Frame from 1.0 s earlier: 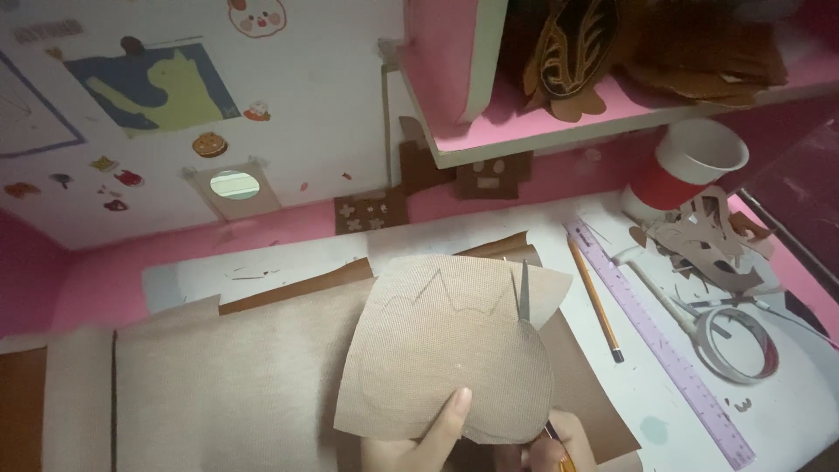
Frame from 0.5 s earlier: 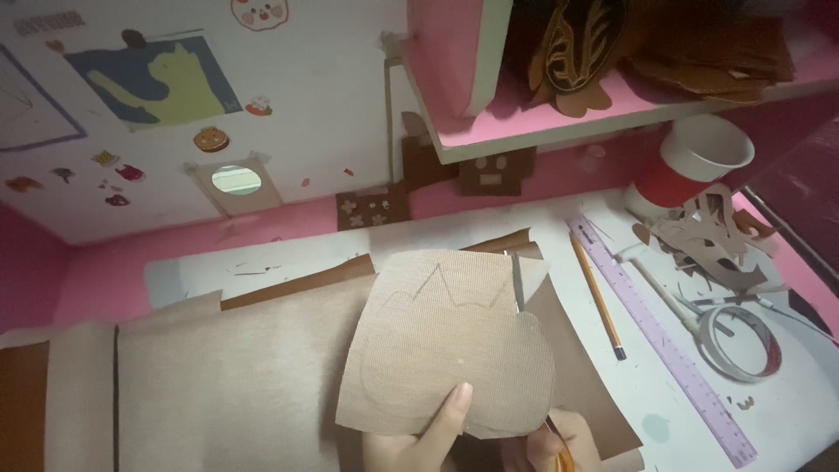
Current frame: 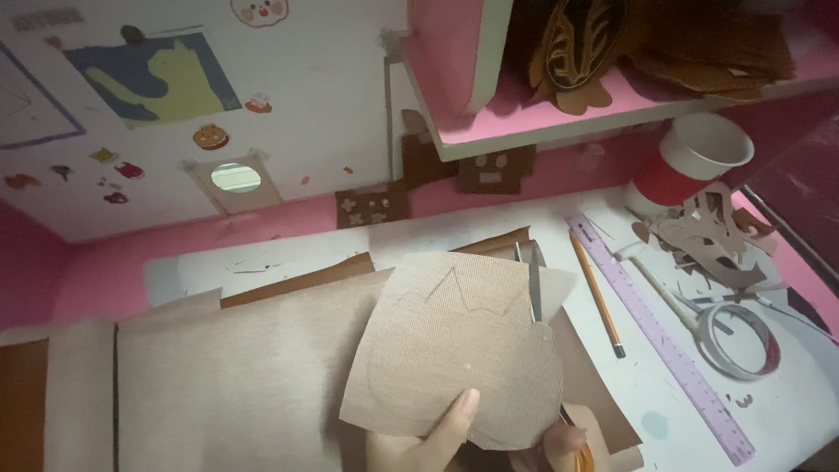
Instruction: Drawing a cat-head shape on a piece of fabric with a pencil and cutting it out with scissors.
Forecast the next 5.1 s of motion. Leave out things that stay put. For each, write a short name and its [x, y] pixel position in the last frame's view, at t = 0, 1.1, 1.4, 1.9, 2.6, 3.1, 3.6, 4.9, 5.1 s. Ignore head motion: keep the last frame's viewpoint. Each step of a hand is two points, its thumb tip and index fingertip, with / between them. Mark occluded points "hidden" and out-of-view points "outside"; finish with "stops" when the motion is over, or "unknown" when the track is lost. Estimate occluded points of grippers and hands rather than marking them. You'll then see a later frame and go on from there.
beige fabric piece with cat-head outline: [455, 350] [446, 343] [432, 348] [465, 358] [390, 300] [411, 308] [426, 321] stops
orange and black scissors: hidden [552, 370] [558, 345] [604, 342] [571, 439] [539, 445] [531, 439] [544, 436] [542, 436]
left hand: [472, 398]/[429, 350] [454, 384]/[429, 346] [431, 370]/[419, 342] [436, 383]/[433, 359] [351, 325]/[335, 283] [365, 332]/[349, 278] [380, 344]/[366, 281] stops

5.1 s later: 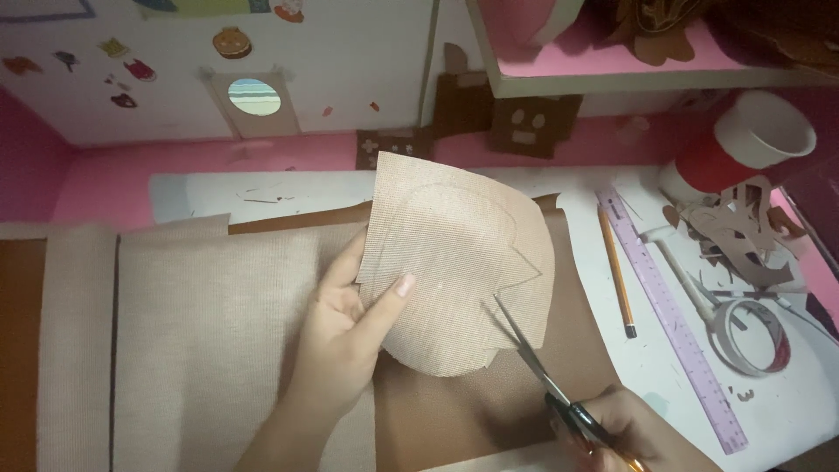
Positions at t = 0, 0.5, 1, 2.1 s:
beige fabric piece with cat-head outline: [458, 264] [455, 264] [458, 268] [448, 279]
left hand: [408, 281]/[399, 217] [406, 282]/[392, 218] [407, 283]/[394, 220] [446, 315]/[397, 228]
right hand: [582, 452]/[613, 453] [590, 461]/[601, 450] [588, 468]/[618, 464] unknown

